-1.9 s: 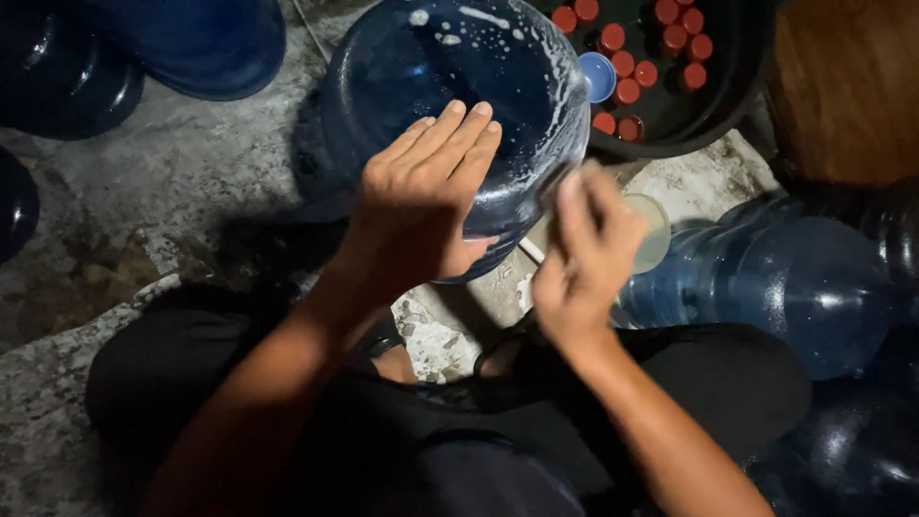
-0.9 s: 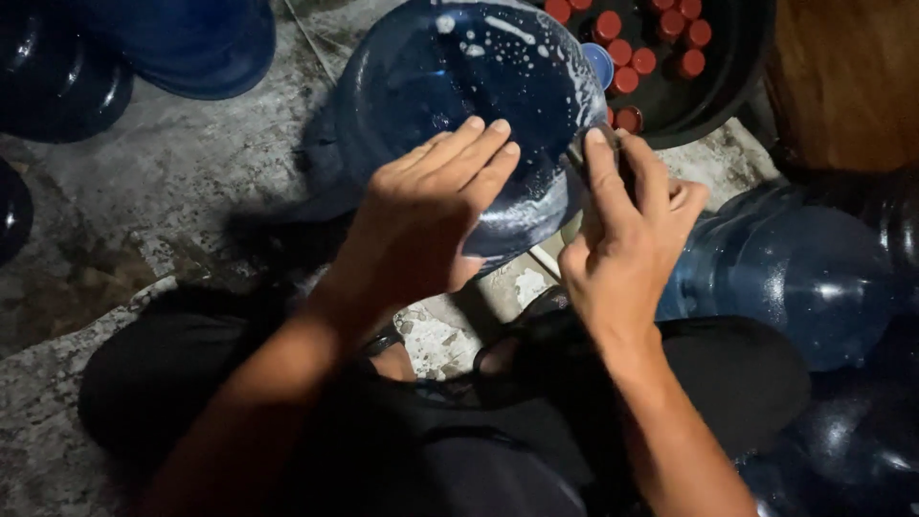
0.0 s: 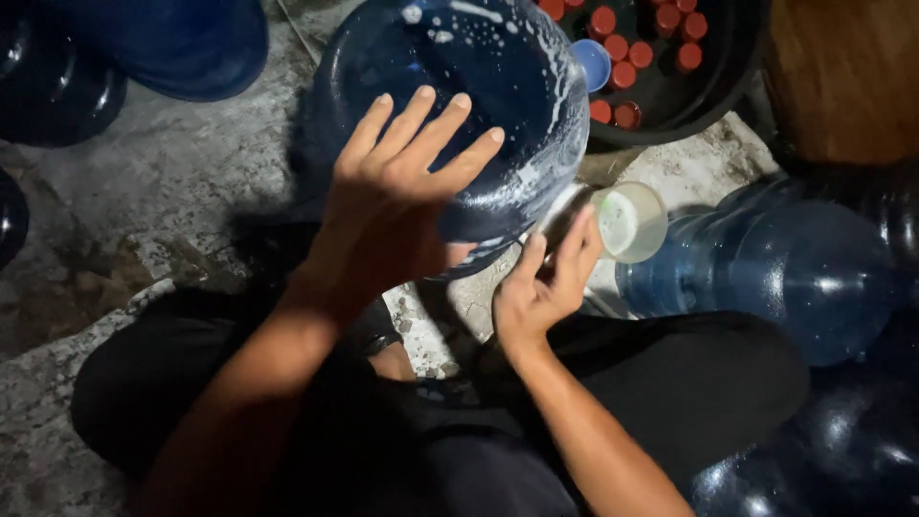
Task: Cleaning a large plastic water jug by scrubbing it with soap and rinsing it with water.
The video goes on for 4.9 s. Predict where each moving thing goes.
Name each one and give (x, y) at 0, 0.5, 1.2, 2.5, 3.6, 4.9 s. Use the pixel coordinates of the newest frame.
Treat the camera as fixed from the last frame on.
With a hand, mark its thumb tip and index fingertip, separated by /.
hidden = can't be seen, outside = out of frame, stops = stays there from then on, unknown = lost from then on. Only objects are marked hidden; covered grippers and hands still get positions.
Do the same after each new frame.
large blue plastic water jug: (452, 112) (437, 114) stops
soapy scrubbing sponge: (563, 215) (545, 213) (568, 167) (502, 197) (569, 172) (532, 188)
left hand: (468, 238)/(495, 135) (455, 228)/(478, 126) (488, 229)/(469, 121) (472, 235)/(476, 146) (483, 234)/(470, 129) (474, 230)/(473, 124)
right hand: (537, 238)/(586, 208) (530, 241)/(570, 197) (558, 197)/(589, 143) (530, 255)/(488, 194) (557, 207)/(586, 152) (517, 223)/(512, 174)

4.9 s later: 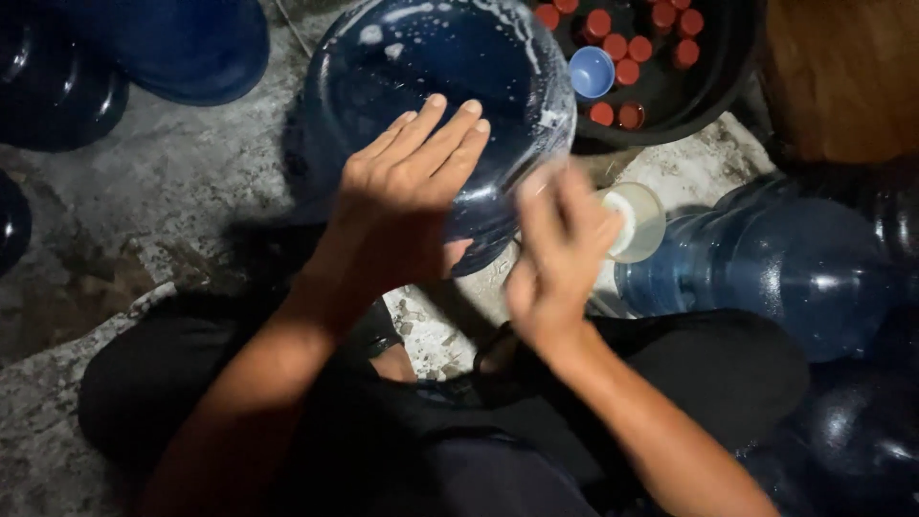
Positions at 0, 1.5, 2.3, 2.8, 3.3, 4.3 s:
large blue plastic water jug: (441, 112) (452, 125) (459, 117) (452, 119) (454, 114) (446, 115)
soapy scrubbing sponge: (537, 187) (583, 147) (562, 186) (571, 214) (549, 223) (505, 234)
left hand: (477, 228)/(479, 122) (455, 266)/(482, 146) (477, 252)/(498, 143) (496, 257)/(487, 137) (493, 262)/(487, 136) (456, 228)/(488, 127)
right hand: (521, 222)/(517, 173) (598, 187)/(582, 120) (553, 242)/(551, 170) (560, 252)/(572, 206) (526, 254)/(563, 213) (494, 272)/(500, 239)

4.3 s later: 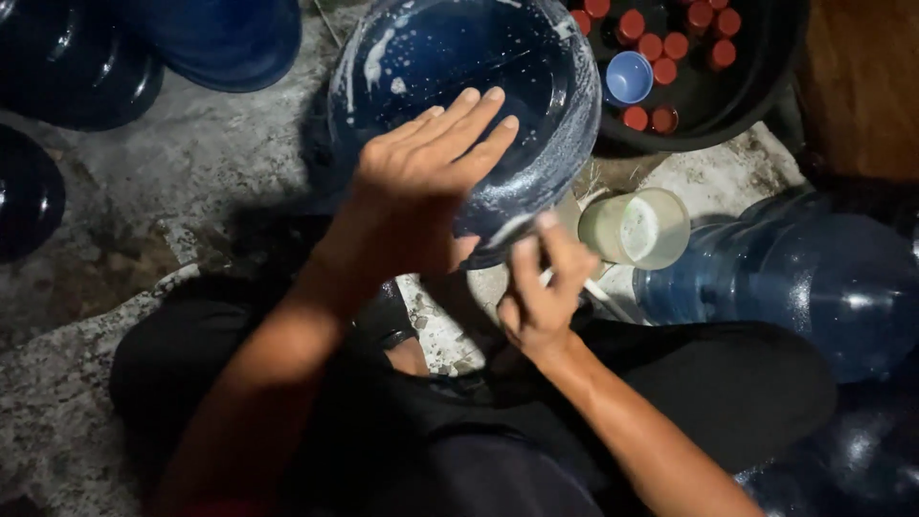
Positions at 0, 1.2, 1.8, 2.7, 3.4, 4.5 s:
large blue plastic water jug: (464, 112) (498, 162) (518, 160) (525, 164) (531, 175) (524, 152)
soapy scrubbing sponge: (520, 233) (566, 50) (480, 134) (536, 81) (555, 191) (574, 157)
left hand: (470, 226)/(507, 124) (541, 260)/(554, 237) (547, 265)/(566, 242) (552, 295)/(549, 251) (553, 308)/(547, 273) (544, 281)/(537, 216)
right hand: (508, 271)/(515, 238) (600, 107)/(549, 47) (542, 162)/(451, 147) (545, 128)/(505, 74) (663, 199)/(554, 206) (640, 214)/(552, 161)

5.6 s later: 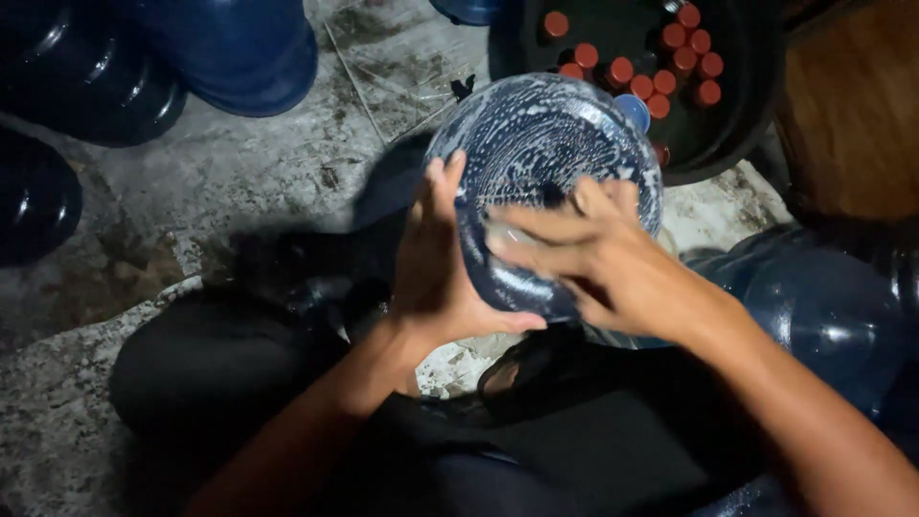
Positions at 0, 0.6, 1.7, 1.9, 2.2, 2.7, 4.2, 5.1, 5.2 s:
large blue plastic water jug: (540, 198) (522, 168) (545, 184) (527, 185) (526, 188) (544, 208) (510, 169) (570, 208) (562, 207)
soapy scrubbing sponge: (508, 234) (504, 236) (518, 303) (617, 294) (616, 272) (550, 78) (610, 260) (426, 186) (458, 132)
left hand: (537, 321)/(456, 174) (521, 266)/(435, 182) (527, 276)/(519, 219) (534, 282)/(506, 225) (530, 285)/(503, 229) (537, 315)/(528, 259) (531, 272)/(500, 218) (559, 308)/(584, 291) (546, 309)/(589, 278)
right hand: (581, 268)/(488, 246) (587, 275)/(484, 246) (501, 344)/(502, 300) (590, 322)/(606, 280) (603, 308)/(611, 268) (574, 112)/(543, 47) (597, 289)/(627, 252) (459, 212)/(422, 202) (507, 148)/(450, 129)

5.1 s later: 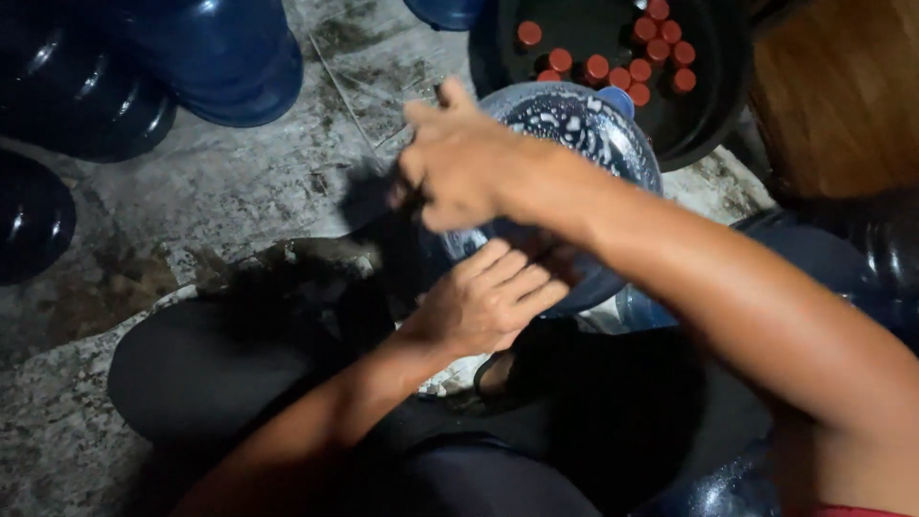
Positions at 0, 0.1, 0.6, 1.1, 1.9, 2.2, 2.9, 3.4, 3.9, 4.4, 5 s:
large blue plastic water jug: (543, 198) (535, 197) (544, 171) (546, 163) (527, 161) (522, 151) (498, 162) (473, 129) (448, 125) (381, 137) (413, 161)
soapy scrubbing sponge: (405, 187) (433, 133) (580, 224) (561, 278) (635, 209) (518, 289) (607, 225) (507, 264) hidden hidden hidden
left hand: (539, 295)/(561, 277) (528, 297)/(565, 264) (521, 290)/(538, 210) (544, 277)/(545, 203) (525, 257)/(565, 215) (531, 249)/(560, 204) (494, 251)/(522, 219) (412, 214)/(454, 148) (517, 276)/(528, 241) (457, 327)/(475, 320) (407, 262)/(454, 240)
right hand: (438, 209)/(403, 203) (481, 145)/(425, 131) (594, 287)/(575, 209) (536, 312)/(552, 281) (623, 240)/(660, 195) (495, 312)/(505, 279) (603, 235)/(618, 218) (520, 247)/(506, 237) (504, 236)/(496, 225) (479, 246)/(476, 233) (465, 273)/(468, 257)

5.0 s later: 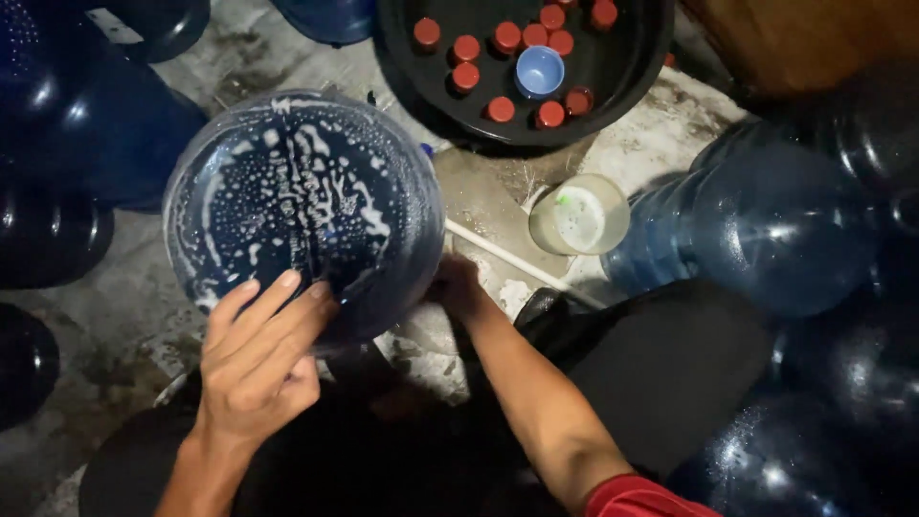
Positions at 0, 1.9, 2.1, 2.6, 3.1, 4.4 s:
large blue plastic water jug: (306, 218) (290, 234) (279, 256) (295, 267) (304, 252) (301, 271)
small blue plastic cup: (538, 72) (521, 42) (515, 55) (394, 187) (385, 223) (534, 75)
left hand: (291, 344)/(330, 307) (314, 297)/(229, 211) (284, 311)/(213, 225) (242, 309)/(150, 239) (235, 293)/(164, 227) (218, 313)/(159, 233)
right hand: (424, 294)/(422, 278) (549, 57)/(533, 64) (553, 78)/(542, 58) (446, 144)/(435, 109) (450, 192)/(428, 113) (559, 82)/(568, 19)

